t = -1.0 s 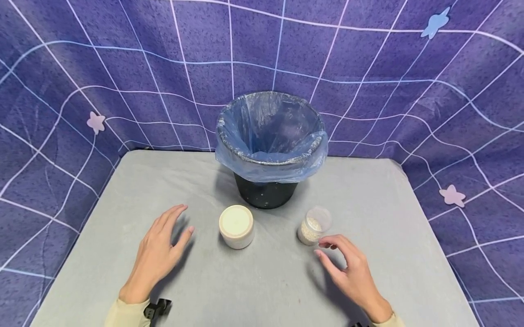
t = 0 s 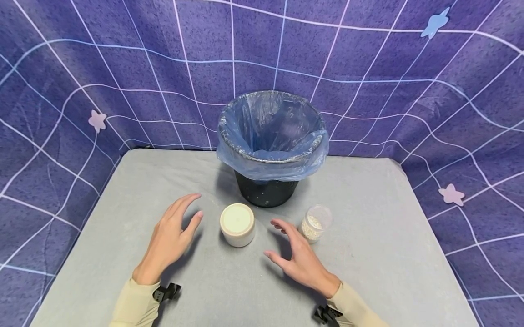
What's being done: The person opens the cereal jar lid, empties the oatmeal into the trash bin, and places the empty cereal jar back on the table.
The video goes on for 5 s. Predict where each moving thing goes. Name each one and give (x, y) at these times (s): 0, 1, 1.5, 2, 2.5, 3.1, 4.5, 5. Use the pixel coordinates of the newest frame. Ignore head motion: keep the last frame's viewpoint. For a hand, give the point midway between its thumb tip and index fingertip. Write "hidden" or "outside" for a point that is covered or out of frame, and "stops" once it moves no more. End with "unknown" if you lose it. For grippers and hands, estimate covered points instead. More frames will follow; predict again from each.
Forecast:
round cream jar lid: (237, 219) (237, 219) (239, 220) (240, 222) (240, 222) (236, 223) (224, 229) (225, 228)
left hand: (195, 204) (239, 205) (255, 223) (252, 228) (252, 228) (246, 226) (234, 228) (236, 228)
right hand: (262, 236) (243, 230) (237, 229) (233, 227) (228, 229) (227, 231) (230, 243) (229, 243)

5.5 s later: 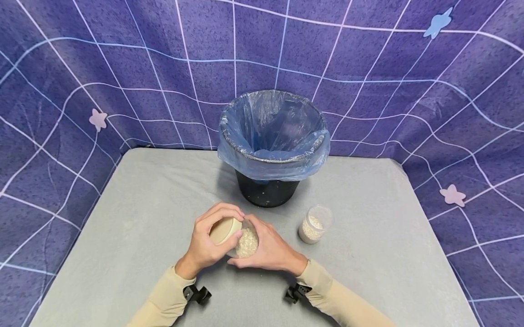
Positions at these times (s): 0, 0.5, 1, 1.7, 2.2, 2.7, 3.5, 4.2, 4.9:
left hand: (236, 227) (236, 226) (236, 221) (239, 228) (240, 229) (239, 225) (243, 217) (244, 228) (243, 227)
right hand: (227, 243) (227, 241) (227, 237) (230, 239) (231, 242) (230, 241) (234, 234) (233, 239) (234, 240)

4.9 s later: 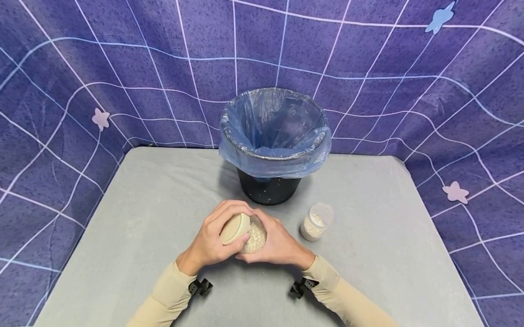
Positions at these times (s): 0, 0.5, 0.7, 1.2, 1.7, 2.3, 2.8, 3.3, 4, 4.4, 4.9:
left hand: (244, 225) (244, 222) (244, 219) (243, 216) (243, 220) (242, 227) (242, 220) (243, 214) (240, 224) (242, 230) (242, 222)

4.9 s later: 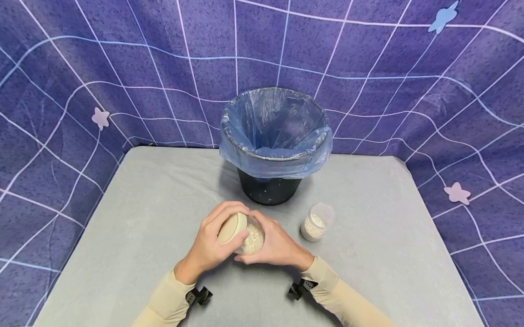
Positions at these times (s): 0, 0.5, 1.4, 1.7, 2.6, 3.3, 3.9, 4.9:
round cream jar lid: (232, 228) (234, 228) (234, 229) (233, 226) (231, 236) (233, 232) (232, 229) (204, 217)
left hand: (242, 222) (245, 224) (244, 224) (242, 219) (244, 232) (243, 224) (241, 219) (212, 206)

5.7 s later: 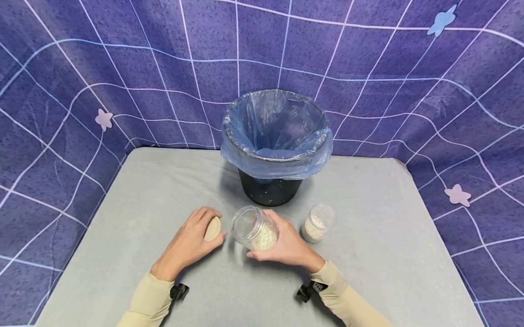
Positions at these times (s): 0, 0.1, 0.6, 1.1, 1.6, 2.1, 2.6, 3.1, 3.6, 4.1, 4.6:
large clear plastic cereal jar: (255, 230) (255, 230) (256, 229) (254, 229) (253, 229) (257, 230) (280, 211) (309, 172) (320, 147) (312, 116) (300, 105)
round cream jar lid: (210, 229) (209, 230) (209, 234) (208, 237) (207, 237) stops
left hand: (217, 225) (217, 227) (217, 233) (217, 234) (219, 237) (213, 218) (201, 141) (224, 104) (230, 109) stops
right hand: (245, 234) (245, 234) (245, 233) (244, 234) (243, 234) (247, 237) (267, 221) (296, 182) (307, 158) (303, 127) (292, 112)

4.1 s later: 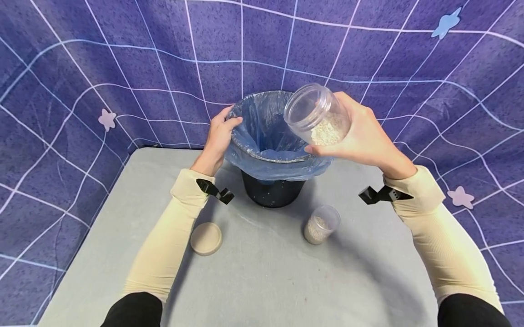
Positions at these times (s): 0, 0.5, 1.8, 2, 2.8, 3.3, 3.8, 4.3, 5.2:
large clear plastic cereal jar: (317, 117) (304, 106) stops
right hand: (307, 128) (297, 113) (299, 110) (298, 110) (300, 109) (300, 110) (303, 110) stops

